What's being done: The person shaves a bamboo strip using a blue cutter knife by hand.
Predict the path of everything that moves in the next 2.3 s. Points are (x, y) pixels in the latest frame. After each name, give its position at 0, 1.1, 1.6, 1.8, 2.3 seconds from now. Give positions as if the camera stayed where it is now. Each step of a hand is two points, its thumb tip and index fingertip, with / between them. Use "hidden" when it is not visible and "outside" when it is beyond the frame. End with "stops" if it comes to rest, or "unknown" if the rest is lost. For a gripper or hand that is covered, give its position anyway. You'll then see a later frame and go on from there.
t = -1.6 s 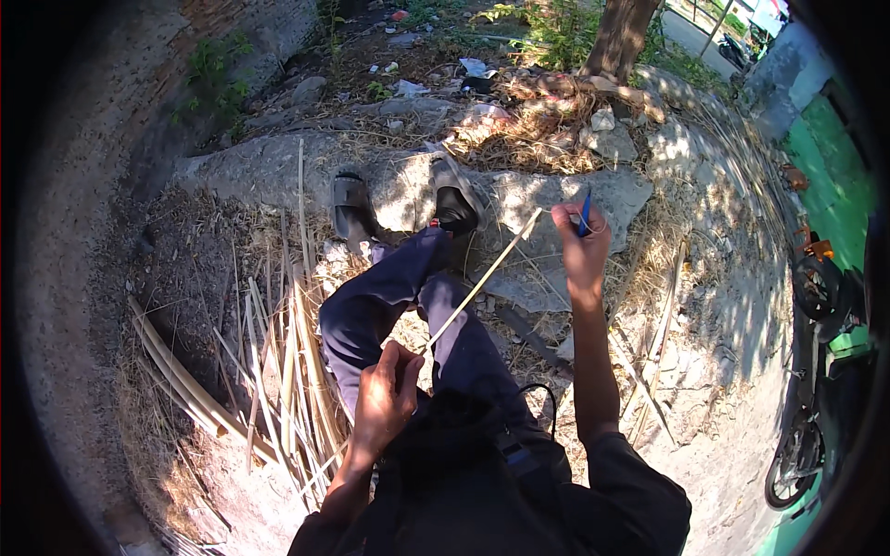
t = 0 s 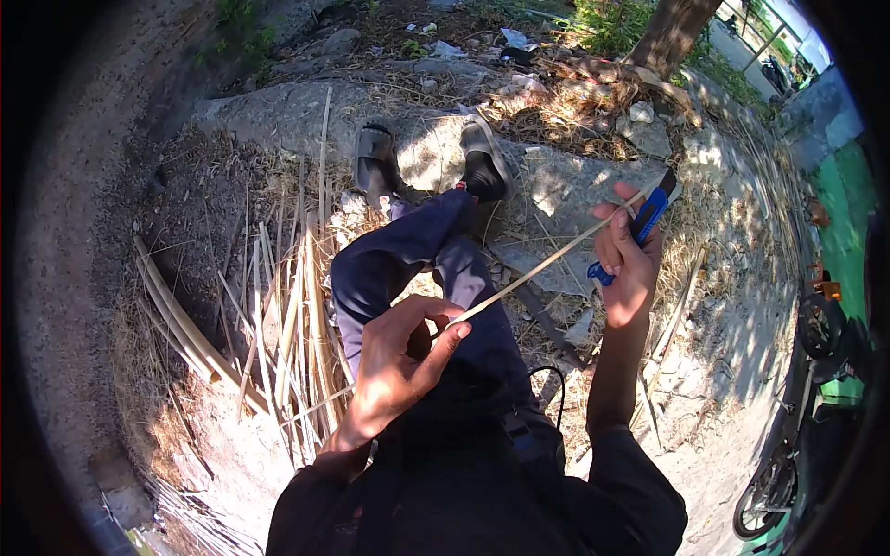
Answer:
thin bamboo strip: (498, 296) (504, 287) (501, 290) (501, 289) (483, 311)
blue cutter knife: (641, 222) (513, 309) (511, 311) (511, 311) (615, 226)
left hand: (463, 325)/(453, 315) (474, 321)/(468, 312) (468, 324)/(465, 314) (463, 326)/(461, 313) (439, 340)/(441, 342)
right hand: (621, 213)/(614, 185) (504, 322)/(519, 297) (503, 321)/(514, 292) (503, 320)/(515, 291) (612, 222)/(616, 210)

